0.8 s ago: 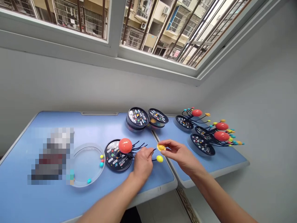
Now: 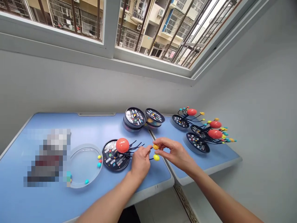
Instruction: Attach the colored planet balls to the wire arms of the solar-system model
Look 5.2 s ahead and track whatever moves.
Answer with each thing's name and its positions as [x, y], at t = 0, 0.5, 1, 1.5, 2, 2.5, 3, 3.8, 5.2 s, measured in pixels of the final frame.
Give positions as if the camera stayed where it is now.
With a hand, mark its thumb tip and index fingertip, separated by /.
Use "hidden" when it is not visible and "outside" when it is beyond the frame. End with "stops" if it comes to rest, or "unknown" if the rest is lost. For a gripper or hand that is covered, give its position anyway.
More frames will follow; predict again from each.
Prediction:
yellow ringed planet ball: [156, 147] [154, 147] [154, 148] [151, 147] [151, 147] [156, 139] [160, 139] [154, 138] outside
teal planet ball: [69, 175] [69, 175] [69, 175] [69, 175] [69, 175] [69, 175] [69, 175] [69, 175] [64, 180]
left hand: [147, 153]/[154, 148] [147, 153]/[154, 150] [148, 152]/[154, 155] [147, 151]/[153, 155] [147, 151]/[152, 157] [148, 152]/[153, 150] [149, 160]/[156, 153] [141, 176]/[148, 169] outside
right hand: [155, 150]/[154, 147] [154, 150]/[151, 147] [152, 147]/[151, 149] [151, 146]/[151, 151] [150, 146]/[151, 152] [156, 141]/[154, 138] [162, 136]/[159, 137] [155, 139]/[153, 135] [75, 181]/[71, 185]

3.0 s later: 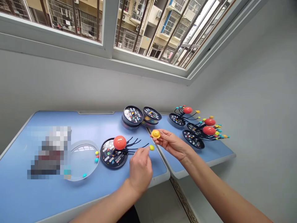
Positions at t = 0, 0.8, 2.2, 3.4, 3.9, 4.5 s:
yellow ringed planet ball: [155, 134] [150, 133] outside [76, 164] [85, 153] [83, 154]
teal planet ball: [67, 172] [67, 172] [67, 173] [152, 150] [159, 139] [152, 141]
left hand: [145, 155]/[152, 148] [138, 169]/[145, 163] outside/[85, 219] [78, 167]/[82, 162] [84, 156]/[88, 151] [145, 151]/[148, 141]
right hand: [158, 131]/[155, 133] [151, 134]/[150, 131] [76, 174]/[72, 178] [151, 148]/[151, 147] [159, 139]/[157, 138] [151, 141]/[151, 142]

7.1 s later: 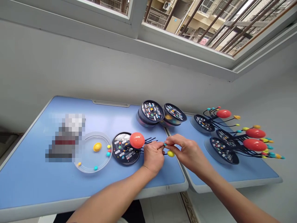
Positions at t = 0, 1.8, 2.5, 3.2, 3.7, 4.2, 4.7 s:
yellow ringed planet ball: [97, 147] [174, 127] [193, 156] [168, 156] [162, 163] [160, 165] [160, 164]
left hand: [162, 147]/[168, 154] [142, 195]/[153, 197] [154, 148]/[153, 140] [153, 164]/[157, 165] [153, 164]/[160, 167] [151, 165]/[160, 170] [151, 165]/[162, 169]
right hand: [168, 143]/[168, 148] [174, 131]/[171, 127] [195, 156]/[183, 149] [173, 157]/[164, 153] [163, 165]/[160, 158] [159, 169]/[158, 160] [159, 167]/[160, 161]

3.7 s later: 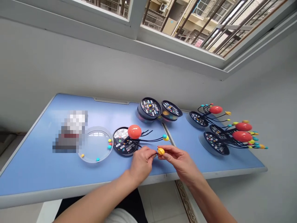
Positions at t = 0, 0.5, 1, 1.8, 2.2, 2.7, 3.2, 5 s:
yellow ringed planet ball: [161, 151] [159, 153] [160, 152] [159, 152] [154, 150] [156, 142] [155, 140] [149, 121]
solar-system model with red sun and wire arms: [130, 138] [131, 139] [131, 137] [131, 137] [131, 133] [128, 134] stops
left hand: [152, 154]/[159, 156] [150, 156]/[158, 160] [151, 155]/[160, 159] [150, 155]/[160, 158] [148, 153]/[157, 158] [151, 144]/[158, 143] [138, 157]/[146, 156] unknown
right hand: [161, 153]/[158, 148] [158, 156]/[156, 149] [158, 154]/[158, 150] [155, 156]/[157, 150] [150, 154]/[152, 148] [160, 151]/[164, 148] [158, 142]/[156, 135] [114, 159]/[105, 151]

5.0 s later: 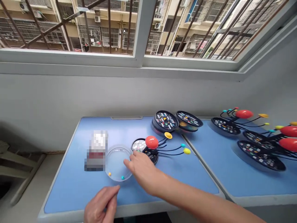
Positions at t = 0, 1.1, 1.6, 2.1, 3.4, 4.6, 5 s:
teal planet ball: hidden hidden [199, 138] [189, 132] [190, 156] [174, 160] [172, 160]
right hand: [140, 178]/[130, 170] [137, 164]/[135, 169] [196, 138]/[195, 136] [191, 133]/[188, 132] [192, 157]/[187, 154] [176, 158]/[174, 161] [173, 157]/[176, 165]

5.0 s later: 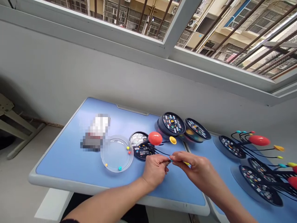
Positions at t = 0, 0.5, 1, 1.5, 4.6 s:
right hand: [173, 158]/[173, 166] [171, 156]/[176, 169] [172, 157]/[176, 168] [174, 154]/[175, 162] [169, 156]/[171, 156]

